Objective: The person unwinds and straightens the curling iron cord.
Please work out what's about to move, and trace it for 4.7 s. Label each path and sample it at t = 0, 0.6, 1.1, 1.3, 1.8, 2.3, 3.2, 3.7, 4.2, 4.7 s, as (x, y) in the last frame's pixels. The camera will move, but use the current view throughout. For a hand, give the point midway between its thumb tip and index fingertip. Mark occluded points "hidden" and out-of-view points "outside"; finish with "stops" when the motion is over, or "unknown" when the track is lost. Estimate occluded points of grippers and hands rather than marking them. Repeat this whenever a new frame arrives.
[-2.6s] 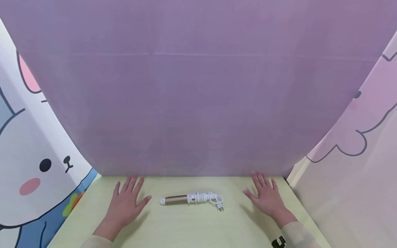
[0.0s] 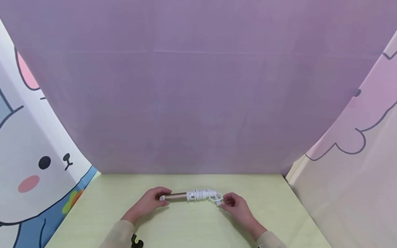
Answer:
white and gold curling iron with cord: (189, 196) (189, 196) (189, 196) (188, 195) (187, 188) (188, 188) (186, 189) (185, 190) stops
right hand: (220, 203) (218, 205) (218, 204) (218, 203) (218, 195) (220, 194) (222, 189) (218, 194) stops

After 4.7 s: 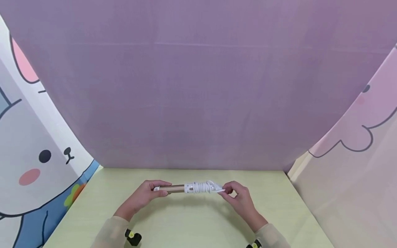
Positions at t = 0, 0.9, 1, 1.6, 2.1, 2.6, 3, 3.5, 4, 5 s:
right hand: (220, 193) (217, 192) (216, 193) (215, 195) (216, 194) (216, 193) (215, 193) (214, 193) (212, 197) (216, 192)

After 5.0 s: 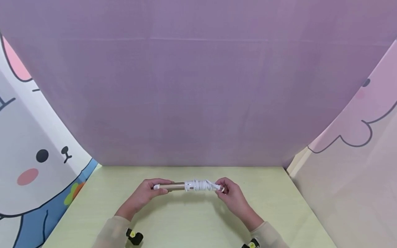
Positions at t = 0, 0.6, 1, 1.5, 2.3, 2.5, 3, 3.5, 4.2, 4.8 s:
white and gold curling iron with cord: (187, 186) (187, 187) (187, 189) (186, 190) (182, 180) (182, 181) (183, 182) (183, 186) (182, 187) (179, 182)
left hand: (168, 188) (167, 188) (169, 189) (167, 189) (162, 183) (163, 183) (163, 184) (164, 187) (163, 188) (159, 184)
right hand: (215, 189) (215, 189) (214, 189) (219, 182) (214, 198) (211, 200) (213, 197) (217, 185) (222, 181) (218, 189)

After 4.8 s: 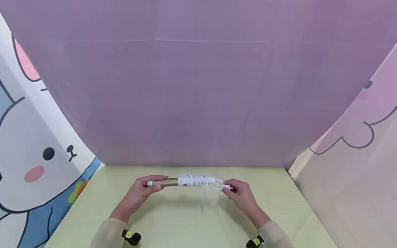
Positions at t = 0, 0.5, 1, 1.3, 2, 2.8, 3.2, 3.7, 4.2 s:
right hand: (220, 189) (220, 192) (215, 198) (217, 190) (228, 183) (226, 192) (228, 190) (217, 193) (199, 194)

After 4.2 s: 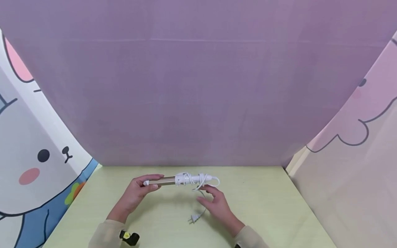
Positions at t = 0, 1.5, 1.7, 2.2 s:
right hand: (196, 194) (192, 199) (200, 195) (220, 175)

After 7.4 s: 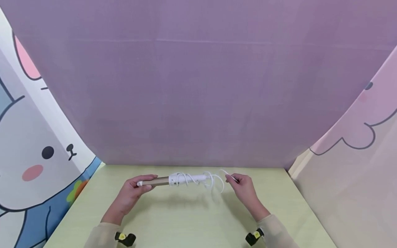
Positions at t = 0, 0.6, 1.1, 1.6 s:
right hand: (225, 180) (228, 184) (228, 191) (227, 186)

